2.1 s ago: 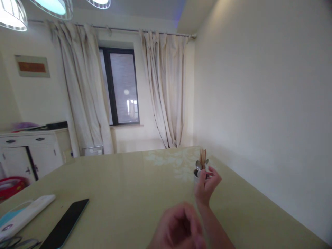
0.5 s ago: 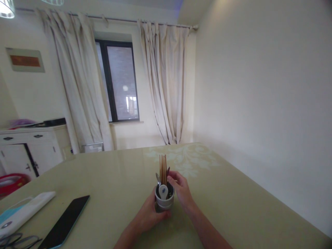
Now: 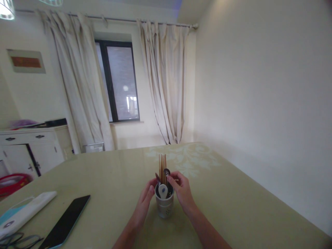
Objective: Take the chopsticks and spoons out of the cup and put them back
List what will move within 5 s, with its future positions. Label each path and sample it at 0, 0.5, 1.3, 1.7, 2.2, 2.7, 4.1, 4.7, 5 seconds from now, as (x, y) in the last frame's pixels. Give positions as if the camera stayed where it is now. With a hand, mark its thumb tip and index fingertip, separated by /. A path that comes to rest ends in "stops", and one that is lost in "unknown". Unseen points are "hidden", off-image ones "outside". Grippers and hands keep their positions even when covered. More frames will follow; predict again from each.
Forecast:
bundle of wooden chopsticks: (163, 176) (163, 176) (163, 176) (163, 176) (162, 177) (160, 170) (128, 192) (133, 199) (134, 196)
left hand: (153, 185)/(159, 179) (156, 185)/(156, 182) (158, 185)/(158, 184) (154, 162)/(160, 162) (169, 164)/(167, 164) (164, 153)/(163, 154) (138, 178)/(134, 178) (141, 185)/(140, 181) (137, 195)/(135, 184)
right hand: (167, 175)/(168, 177) (167, 176)/(167, 178) (166, 177)/(168, 182) stops

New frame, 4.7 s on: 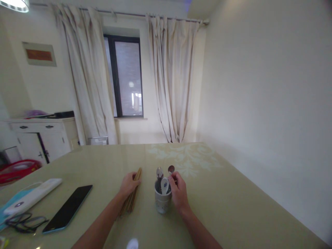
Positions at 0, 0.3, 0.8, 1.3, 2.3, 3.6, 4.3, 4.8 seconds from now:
bundle of wooden chopsticks: (133, 192) (133, 190) (138, 188) (139, 186) (135, 188) stops
long metal spoon: (160, 181) (160, 181) (160, 181) (160, 181) (161, 178) (131, 180) (125, 176) (125, 176)
long metal spoon: (170, 179) (170, 179) (168, 181) (169, 180) (170, 178) (172, 174) (143, 174) (127, 183)
left hand: (141, 180)/(140, 176) (136, 189)/(136, 178) (145, 205)/(146, 189) (143, 203)/(145, 190) (166, 173)/(164, 179) (128, 185)/(135, 183) (140, 183)/(146, 177) (121, 182)/(125, 181)
right hand: (169, 175)/(170, 181) (169, 175)/(170, 181) (169, 175)/(170, 180) (170, 174)/(170, 179) (170, 173)/(169, 177) (188, 168)/(188, 171) (167, 182)/(166, 176) (168, 176)/(168, 177)

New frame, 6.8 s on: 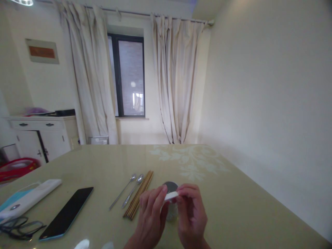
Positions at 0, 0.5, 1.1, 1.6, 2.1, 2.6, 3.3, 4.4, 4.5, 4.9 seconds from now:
bundle of wooden chopsticks: (139, 194) (139, 194) (139, 194) (139, 194) (139, 194) (139, 194) (145, 195) (144, 202) stops
white ceramic soup spoon: (171, 196) (130, 176) (131, 183) (133, 183) (131, 182) (132, 182) (133, 182) stops
left hand: (163, 201)/(165, 190) (128, 177)/(130, 175) (126, 184)/(128, 183) (129, 184)/(130, 184) (142, 192)/(141, 188) (141, 193)/(140, 189) (141, 195)/(140, 192) (132, 188)/(133, 185) (132, 189)/(133, 185) (130, 189)/(135, 187)
right hand: (182, 194)/(180, 194) (186, 176)/(184, 175) (178, 177)/(176, 180) (180, 178)/(174, 182) (180, 181)/(171, 182) stops

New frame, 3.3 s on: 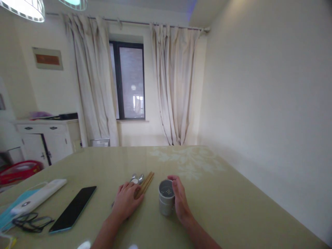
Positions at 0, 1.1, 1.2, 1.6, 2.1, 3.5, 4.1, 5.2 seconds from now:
gray utensil cup: (167, 199) (167, 199) (167, 199) (167, 199) (167, 199) (167, 199) (164, 195) (161, 191)
bundle of wooden chopsticks: (143, 187) (150, 187) stops
white ceramic soup spoon: (134, 182) (134, 183) (134, 183) (136, 182) (136, 184) (143, 183) stops
left hand: (141, 194)/(140, 191) (132, 188)/(133, 185) (132, 189)/(133, 185) (131, 188)/(136, 186) (137, 186)/(140, 183) (148, 185)/(150, 179) (161, 200)/(158, 178) (148, 194)/(147, 180)
right hand: (174, 180)/(168, 179) (175, 179)/(168, 179) (175, 179)/(168, 178) (175, 180)/(168, 179) (179, 177)/(170, 177) (181, 177)/(169, 177) (173, 181)/(164, 181) (157, 194)/(166, 177)

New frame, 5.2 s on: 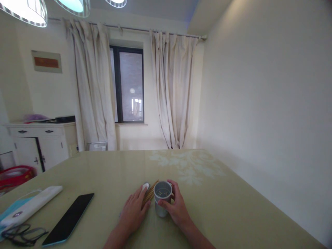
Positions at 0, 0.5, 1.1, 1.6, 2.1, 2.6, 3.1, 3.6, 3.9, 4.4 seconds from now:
left hand: (148, 202)/(147, 187) (146, 194)/(148, 185) (147, 189)/(151, 188) (146, 202)/(147, 202) (145, 198)/(145, 197) (145, 199)/(144, 195) (145, 198)/(144, 193) (147, 200)/(148, 202) stops
right hand: (158, 202)/(167, 184) (158, 200)/(165, 187) (156, 207)/(163, 186) (159, 203)/(166, 186) (160, 203)/(166, 186) (160, 203)/(166, 187) (160, 203)/(166, 187) (161, 204)/(166, 187) (160, 206)/(165, 187) (159, 213)/(162, 191)

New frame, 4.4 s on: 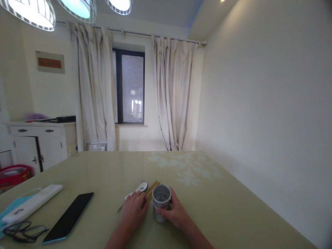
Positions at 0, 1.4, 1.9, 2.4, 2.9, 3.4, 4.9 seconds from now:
single wooden chopstick: hidden hidden (148, 183) (174, 159) (167, 178) (166, 185) (164, 186)
left hand: (145, 201)/(145, 202) (146, 205)/(146, 207) (147, 187)/(148, 187) (153, 173)/(153, 178) (147, 200)/(149, 196) stops
right hand: (157, 211)/(160, 191) (163, 211)/(165, 189) (175, 180)/(170, 178) (179, 149)/(177, 150) (166, 167)/(167, 169) (164, 173)/(166, 179) (168, 165)/(169, 167)

